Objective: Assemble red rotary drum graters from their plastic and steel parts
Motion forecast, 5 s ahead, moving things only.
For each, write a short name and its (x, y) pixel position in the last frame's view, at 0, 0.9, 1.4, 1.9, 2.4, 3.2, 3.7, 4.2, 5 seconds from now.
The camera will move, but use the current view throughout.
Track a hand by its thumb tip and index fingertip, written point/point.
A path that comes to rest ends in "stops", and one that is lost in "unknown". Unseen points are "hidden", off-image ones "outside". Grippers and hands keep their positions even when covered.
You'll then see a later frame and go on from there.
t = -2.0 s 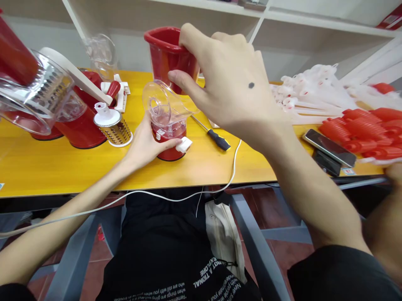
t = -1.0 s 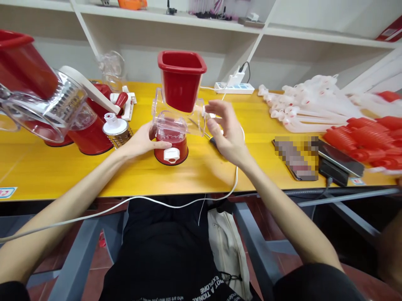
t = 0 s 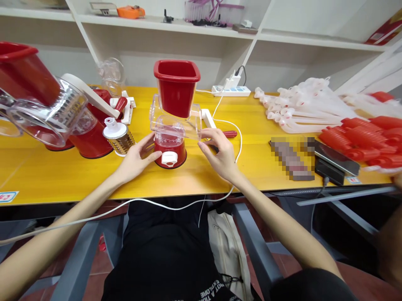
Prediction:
red grater base with clear housing: (171, 136) (169, 132) (169, 130) (172, 128) (172, 131) (168, 132) (169, 133) (172, 135) (179, 138)
red plastic hopper insert: (177, 87) (182, 83) (179, 82) (180, 80) (180, 84) (174, 85) (173, 85) (187, 87) (184, 84)
steel grating drum with white ends: (118, 136) (118, 136) (118, 136) (118, 136) (118, 136) (118, 136) (118, 136) (118, 136) (129, 154)
left hand: (163, 153)/(161, 134) (173, 157)/(158, 128) (171, 151)/(159, 124) (163, 141)/(162, 123) (153, 128)/(161, 129) (153, 133)/(159, 128) (157, 143)/(156, 135) (136, 157)/(126, 136) (145, 179)/(92, 136)
right hand: (200, 144)/(197, 137) (177, 134)/(191, 110) (169, 142)/(192, 115) (176, 132)/(194, 115) (173, 148)/(194, 128) (172, 149)/(182, 141) (184, 138)/(184, 136) (189, 119)/(185, 121) (209, 163)/(210, 142)

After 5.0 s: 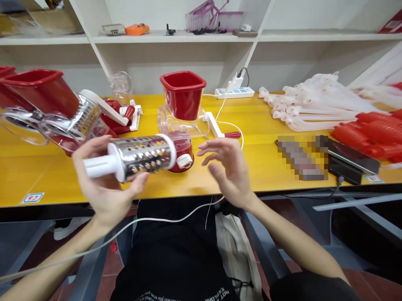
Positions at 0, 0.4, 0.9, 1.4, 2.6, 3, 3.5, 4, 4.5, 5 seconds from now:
red grater base with clear housing: (181, 141) (181, 141) (177, 141) (177, 142) (176, 144) (177, 145) (171, 142) (166, 144) (161, 141) (161, 141)
red plastic hopper insert: (183, 94) (183, 94) (183, 96) (184, 96) (185, 96) (186, 97) (170, 91) (163, 93) (151, 94) (150, 97)
steel grating drum with white ends: (138, 157) (237, 136) (207, 122) (191, 128) (189, 127) (185, 128) (173, 122) (168, 128) (161, 125) (163, 127)
left hand: (152, 179)/(108, 142) (181, 183)/(157, 126) (180, 146)/(165, 114) (180, 146)/(163, 116) (180, 147)/(162, 118) (181, 148)/(163, 120) (182, 136)/(153, 124) (144, 114)/(157, 111) (136, 114)/(143, 125) (147, 127)/(148, 134)
right hand: (209, 164)/(209, 144) (238, 155)/(249, 123) (212, 129)/(214, 111) (206, 123)/(196, 129) (206, 121)/(194, 119) (206, 108)/(182, 122) (163, 131)/(181, 107) (168, 139)/(167, 105) (176, 125)/(175, 111) (160, 147)/(171, 115)

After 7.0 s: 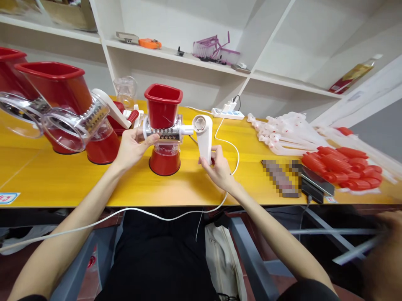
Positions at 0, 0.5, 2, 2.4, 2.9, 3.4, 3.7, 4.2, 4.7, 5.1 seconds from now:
white crank with red grip: (205, 141) (197, 143) (195, 155) (195, 157) (194, 156) (198, 154) (204, 154) (197, 155) (194, 159) (194, 163)
right hand: (199, 159)/(207, 156) (190, 158)/(196, 152) (201, 141)/(188, 146) (201, 141)/(192, 159) (200, 140)/(190, 163) (204, 142)/(197, 163) (208, 144)/(202, 162) (203, 147)/(197, 165) (204, 164)/(189, 173) (202, 197)/(209, 195)

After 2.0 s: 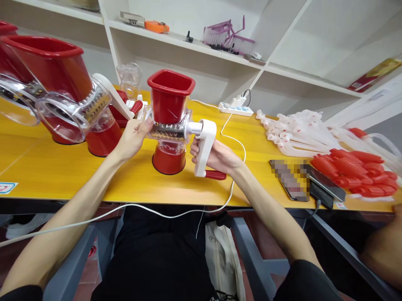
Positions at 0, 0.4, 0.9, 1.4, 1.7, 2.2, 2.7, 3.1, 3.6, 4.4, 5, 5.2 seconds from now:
red grater base with clear housing: hidden (171, 146) (171, 146) (171, 147) (172, 148) (172, 148) (171, 148) (171, 147) (172, 145) (165, 140) (160, 142) (156, 143)
red plastic hopper insert: hidden (173, 97) (172, 96) (172, 96) (172, 96) (172, 96) (174, 98) (174, 98) (173, 98) (166, 93) (157, 95) (150, 96)
steel grating drum with white ends: hidden (171, 131) (171, 131) (170, 131) (171, 132) (172, 132) (172, 134) (171, 133) (170, 130) (163, 124) (157, 125) (153, 128)
white crank with red grip: (205, 153) (204, 154) (203, 153) (207, 151) (213, 152) (205, 152) (203, 157) (201, 160) (224, 92) (190, 150) (189, 147) (189, 133)
right hand: (211, 137)/(195, 142) (211, 137)/(199, 156) (209, 136)/(196, 161) (214, 138)/(204, 161) (219, 140)/(210, 160) (212, 143)/(203, 162) (214, 162)/(194, 170) (207, 198)/(215, 195) (251, 63)/(247, 74) (196, 178)/(196, 175) (197, 171)/(195, 164) (199, 146)/(195, 140)

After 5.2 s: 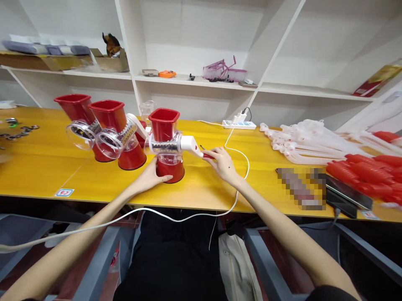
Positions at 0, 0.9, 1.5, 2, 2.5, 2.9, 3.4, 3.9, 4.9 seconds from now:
red grater base with clear housing: (169, 157) (171, 159) (161, 153) (156, 153) (158, 150) (182, 157) (195, 149) (227, 134) (228, 133)
red plastic hopper insert: (164, 124) (168, 126) (157, 120) (152, 120) (154, 119) (187, 123) (203, 118) (240, 106) (243, 107)
steel grating drum with white ends: (166, 145) (168, 150) (158, 145) (153, 145) (154, 144) (183, 151) (196, 141) (232, 125) (235, 125)
white crank with red grip: (195, 148) (189, 139) hidden hidden (169, 131) hidden hidden hidden (218, 126)
black-handled screwdriver: (223, 166) (223, 166) (223, 166) (223, 166) (223, 166) (223, 166) (219, 155) (253, 149) (245, 153)
left hand: (174, 175)/(167, 156) (170, 177)/(163, 159) (151, 175)/(151, 177) (148, 173)/(147, 176) (141, 168)/(137, 170) (180, 175)/(170, 158) (198, 162)/(185, 144) (225, 146)/(215, 132) (137, 161)/(121, 150)
right hand: (204, 158)/(201, 153) (165, 166)/(177, 143) (160, 161)/(163, 140) (158, 162)/(162, 141) (156, 162)/(166, 135) (178, 168)/(184, 143) (227, 159)/(219, 153) (256, 153)/(251, 152) (177, 165)/(178, 163)

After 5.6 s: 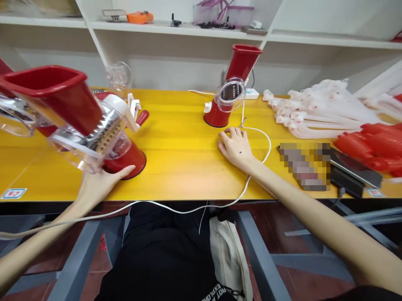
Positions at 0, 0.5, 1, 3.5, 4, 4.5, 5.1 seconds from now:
assembled red rotary grater: (91, 127) (171, 93) (186, 85) (193, 84) stops
assembled red rotary grater: (16, 109) (16, 109) (16, 109) (126, 124) (140, 101) (151, 84) (149, 85)
left hand: (133, 165)/(117, 150) (185, 125)/(160, 109) (197, 113)/(172, 101) (150, 153)/(130, 130) unknown
right hand: (219, 141)/(219, 138) (225, 142)/(225, 141) stops

